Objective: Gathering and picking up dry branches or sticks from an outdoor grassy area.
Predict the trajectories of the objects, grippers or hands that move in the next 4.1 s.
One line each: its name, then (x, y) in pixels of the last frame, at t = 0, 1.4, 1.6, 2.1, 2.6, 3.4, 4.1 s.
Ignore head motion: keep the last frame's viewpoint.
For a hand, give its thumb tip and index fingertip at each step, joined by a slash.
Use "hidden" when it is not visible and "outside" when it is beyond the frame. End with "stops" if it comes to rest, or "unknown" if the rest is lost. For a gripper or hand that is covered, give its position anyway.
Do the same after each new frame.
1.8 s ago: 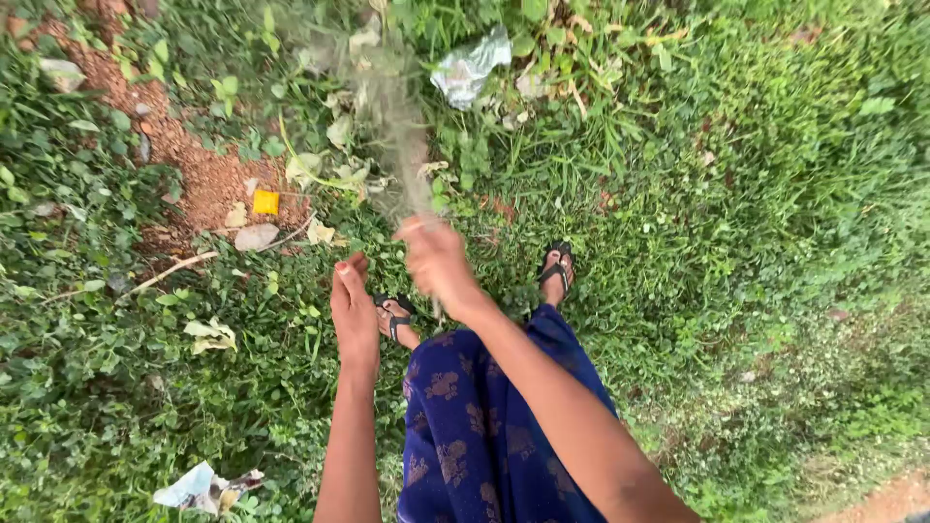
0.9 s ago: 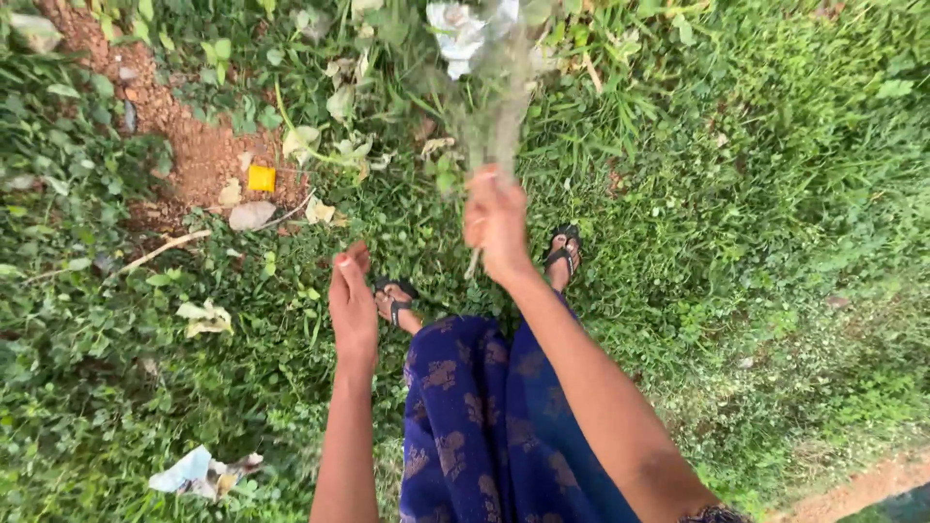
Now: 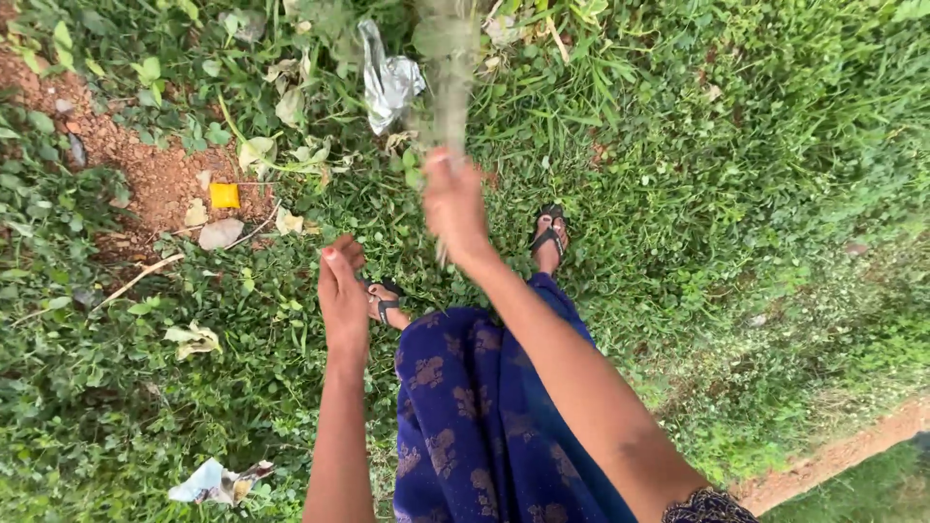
bundle of dry sticks: (450, 102) (506, 113) (400, 171) (381, 146) (238, 306) (201, 301) (193, 357)
crumpled silver plastic wrapper: (389, 84) (371, 107) (376, 100) (342, 118) (86, 162) hidden hidden
left hand: (330, 249)/(349, 238) (270, 274)/(295, 258) (290, 279)/(307, 261) (194, 355)/(213, 328) (234, 356)/(262, 332) (210, 377)/(241, 347) (209, 364)/(226, 342)
right hand: (431, 161)/(427, 164) (492, 149)/(482, 165) (420, 227)/(409, 223) (380, 224)/(372, 215) (266, 345)/(269, 348) (243, 330)/(251, 342) (288, 351)/(283, 354)

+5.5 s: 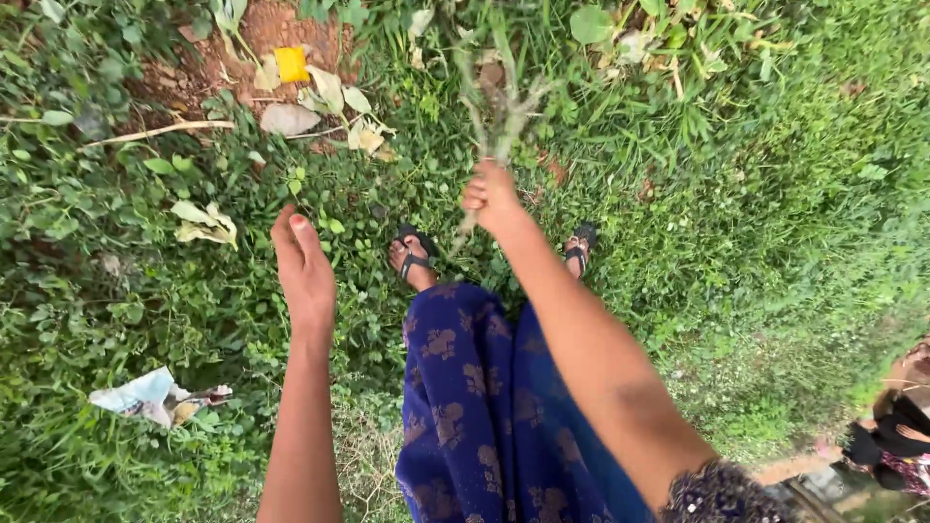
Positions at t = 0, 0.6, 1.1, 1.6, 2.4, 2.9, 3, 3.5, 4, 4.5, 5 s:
bundle of dry sticks: (497, 134) (502, 192) (341, 186) (328, 227) (410, 235) (557, 342) (618, 391) (766, 472) (816, 345) (871, 189) outside
left hand: (297, 223)/(287, 212) (316, 234)/(302, 225) (229, 292)/(226, 285) (267, 276)/(272, 275) (278, 335)/(276, 313) (466, 391)/(464, 347) (532, 404)/(540, 361) (732, 495)/(744, 458) (776, 425)/(789, 394) (860, 296)/(822, 280) (887, 332)/(809, 325)
right hand: (481, 163)/(472, 168) (470, 207)/(464, 220) (329, 235)/(315, 241) (332, 274)/(328, 298) (390, 250)/(393, 249) (551, 381)/(535, 402) (605, 432)/(585, 453) (739, 504)/(714, 512) (734, 411)/(704, 411) (726, 320)/(707, 338) (893, 312)/(837, 310)

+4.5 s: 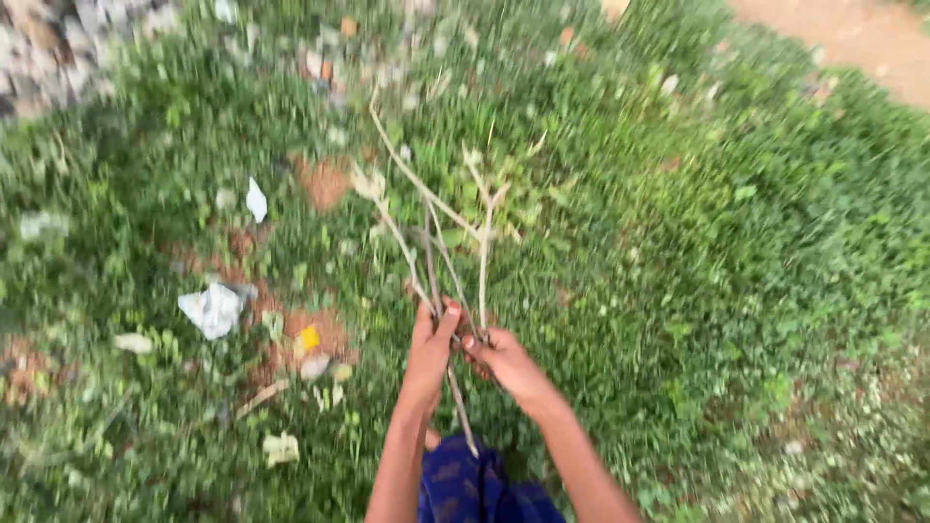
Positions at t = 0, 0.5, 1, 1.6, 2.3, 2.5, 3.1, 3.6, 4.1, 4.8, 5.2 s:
bundle of dry sticks: (448, 269) (481, 242) (536, 266) (566, 267) (518, 283) (510, 270) (395, 275) (312, 275) (283, 227) (357, 222) (393, 205)
left hand: (454, 306)/(456, 307) (467, 313)/(471, 327) (499, 335)/(515, 316) (580, 350)/(559, 315) (559, 331)/(565, 319) (535, 325)/(552, 305) (432, 304)/(448, 304) (332, 307)/(361, 278) (313, 260)/(332, 244) (376, 248)/(390, 231) (412, 224)/(423, 216)
right hand: (466, 346)/(466, 360) (485, 304)/(469, 315) (563, 322)/(526, 316) (575, 342)/(550, 347) (549, 357)/(541, 371) (533, 342)/(526, 365) (475, 366)/(478, 362) (403, 341)/(406, 335) (372, 314)/(379, 300) (418, 315)/(415, 332) (434, 290)/(430, 298)

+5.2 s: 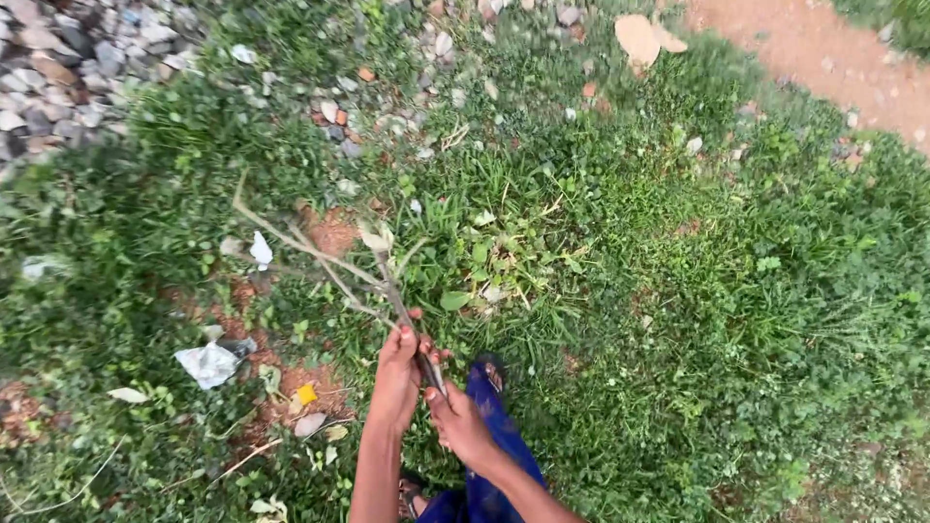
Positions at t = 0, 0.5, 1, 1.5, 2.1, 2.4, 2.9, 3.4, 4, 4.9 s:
bundle of dry sticks: (392, 298) (509, 204) (429, 286) (503, 248) (489, 248) (465, 224) (502, 243) (478, 229) (465, 222) (441, 277)
left hand: (411, 325)/(423, 312) (451, 283)/(446, 283) (408, 303)/(414, 307) (403, 295)/(412, 302) (396, 308)/(407, 313) (394, 316)/(406, 322) (386, 317)/(399, 321) (381, 321)/(394, 325) (376, 330)/(388, 331) (302, 370)/(321, 368)
right hand: (431, 390)/(427, 398) (519, 245)/(522, 258) (442, 328)/(441, 327) (500, 277)/(492, 280) (491, 270)/(489, 277) (474, 258)/(469, 267) (504, 265)/(505, 272) (485, 260)/(483, 270) (468, 243)/(465, 256) (443, 310)/(441, 316)

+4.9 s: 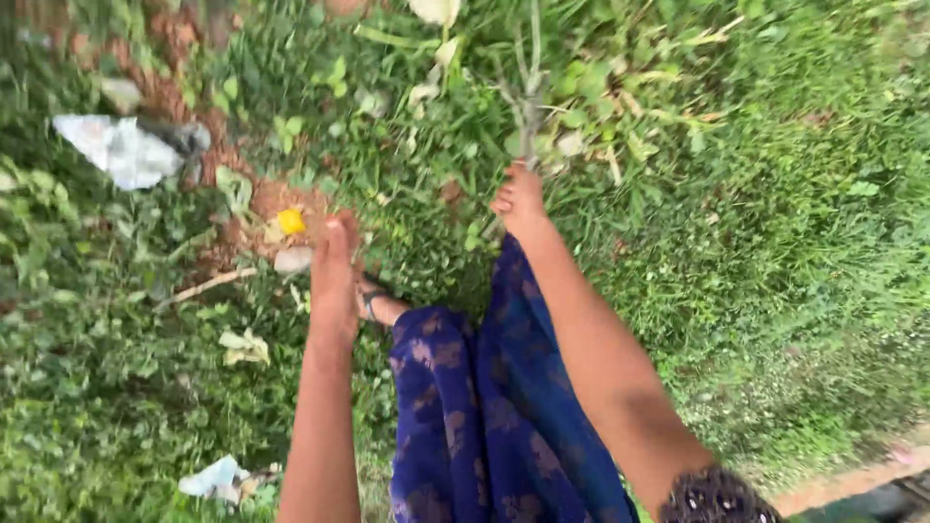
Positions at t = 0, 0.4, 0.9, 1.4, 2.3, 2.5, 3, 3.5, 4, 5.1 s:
bundle of dry sticks: (529, 109) (340, 124) (439, 117) (513, 71) (406, 149) (373, 145) (406, 136) (446, 137) (399, 146) (291, 186)
left hand: (331, 223)/(349, 216) (262, 265)/(288, 249) (270, 277)/(295, 260) (253, 269)/(281, 256) (263, 260)/(289, 250) (255, 269)/(283, 256) (253, 290)/(284, 276) (251, 299)/(279, 277) (237, 305)/(270, 285) (268, 307)/(289, 294)
right hand: (515, 159)/(512, 168) (351, 201)/(346, 207) (454, 145)/(447, 155) (527, 86)/(495, 106) (419, 182)/(405, 204) (395, 196)/(390, 225) (426, 161)/(417, 191) (454, 163)/(443, 184) (405, 186)/(384, 210) (327, 228)/(330, 228)

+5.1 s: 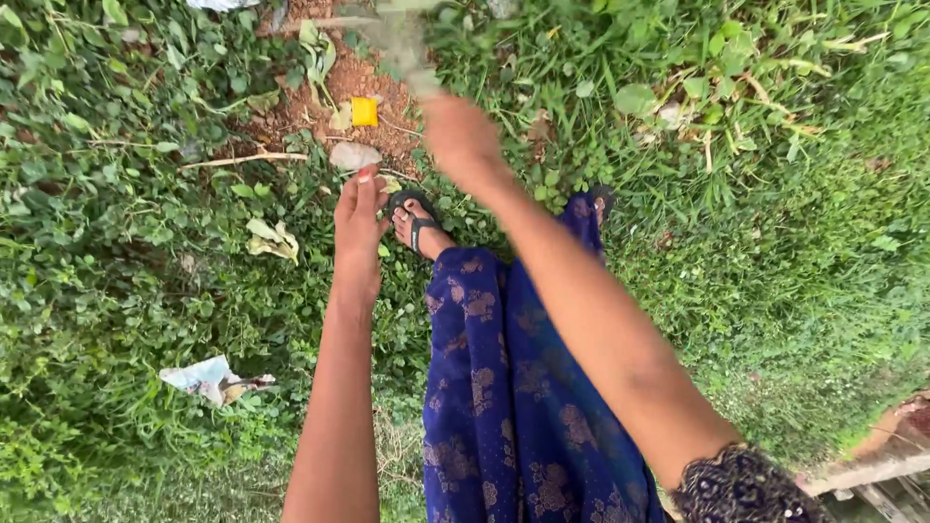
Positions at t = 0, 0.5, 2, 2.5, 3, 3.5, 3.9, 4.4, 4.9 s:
bundle of dry sticks: (410, 58) (576, 0) outside outside outside outside outside outside outside
left hand: (365, 182)/(378, 177) (327, 180)/(344, 171) (355, 72)/(363, 74) outside outside outside outside/(431, 1) outside outside
right hand: (435, 117)/(432, 120) (572, 87)/(589, 70) outside outside outside outside outside outside outside

